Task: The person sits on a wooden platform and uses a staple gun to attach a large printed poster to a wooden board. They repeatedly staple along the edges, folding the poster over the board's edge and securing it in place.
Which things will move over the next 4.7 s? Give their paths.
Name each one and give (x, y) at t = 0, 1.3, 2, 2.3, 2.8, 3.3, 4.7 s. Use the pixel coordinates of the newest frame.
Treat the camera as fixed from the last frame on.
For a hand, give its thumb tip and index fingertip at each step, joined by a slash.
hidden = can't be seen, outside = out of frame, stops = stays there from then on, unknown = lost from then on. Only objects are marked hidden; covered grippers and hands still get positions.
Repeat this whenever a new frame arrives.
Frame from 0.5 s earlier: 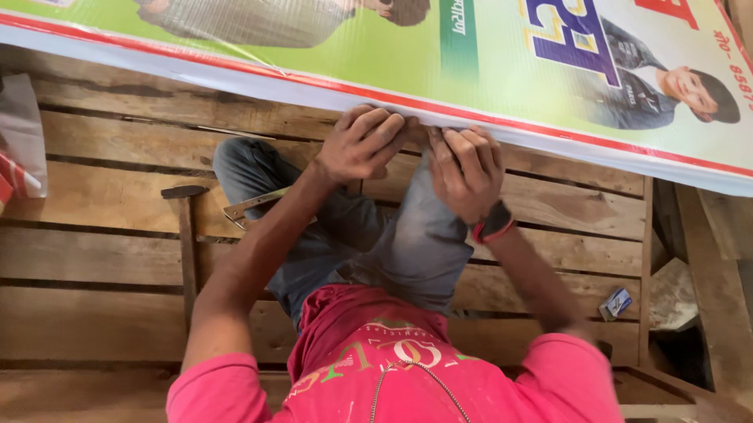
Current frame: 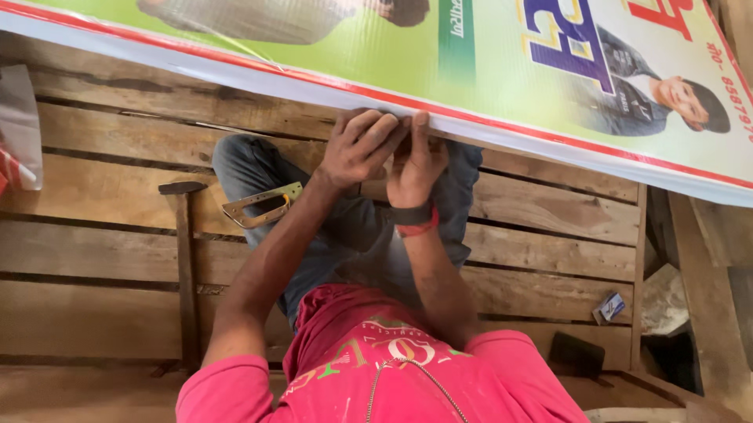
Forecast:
metal staple gun: (264, 206) (305, 207) (332, 156) (360, 140) (366, 142) (366, 142) (274, 157)
board covered with a green printed poster: (438, 61) (417, 50) (410, 58) (408, 57) (407, 58) (402, 62) (419, 53)
left hand: (388, 145)/(403, 123) (283, 225)/(302, 202) (327, 219)/(320, 169) (338, 209)/(333, 152) (357, 198)/(342, 151) (363, 181)/(339, 165) (304, 195)/(296, 174)
right hand: (426, 118)/(421, 117) (394, 117)/(390, 117) (384, 123)/(385, 121) (382, 123)/(378, 128) (381, 121)/(377, 129) (370, 130)/(372, 124) (328, 92)/(331, 86)

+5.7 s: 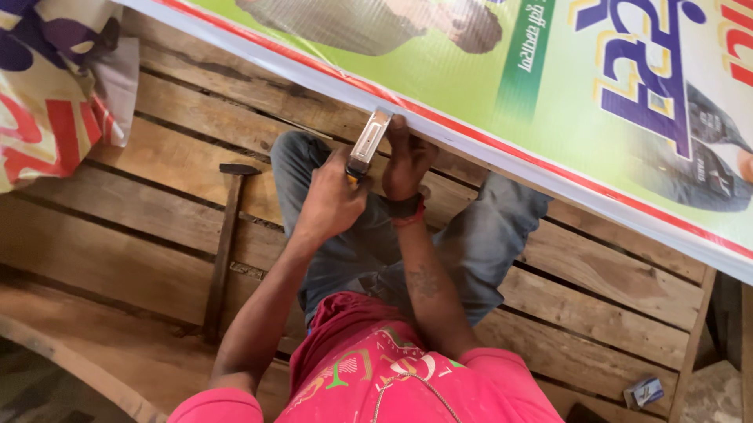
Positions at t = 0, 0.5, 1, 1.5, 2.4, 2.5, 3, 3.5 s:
metal staple gun: (368, 145) (371, 144) (339, 167) (320, 167) (363, 161) (361, 160) (358, 157) (314, 172)
board covered with a green printed poster: (494, 89) (495, 94) (524, 96) (560, 107) (545, 116) (543, 116) (542, 114) (561, 119)
left hand: (363, 179)/(360, 156) (382, 157)/(373, 151) (354, 187)/(344, 181) (336, 187)/(334, 182) (363, 196)/(355, 172) (365, 192)/(354, 171) (371, 173)/(362, 163) (328, 191)/(327, 178)
right hand: (400, 120)/(397, 115) (402, 118)/(394, 125) (437, 133)/(443, 136) (435, 140)/(447, 128) (391, 133)/(390, 130) (389, 133)/(387, 131) (388, 132)/(390, 127) (379, 142)/(388, 122)

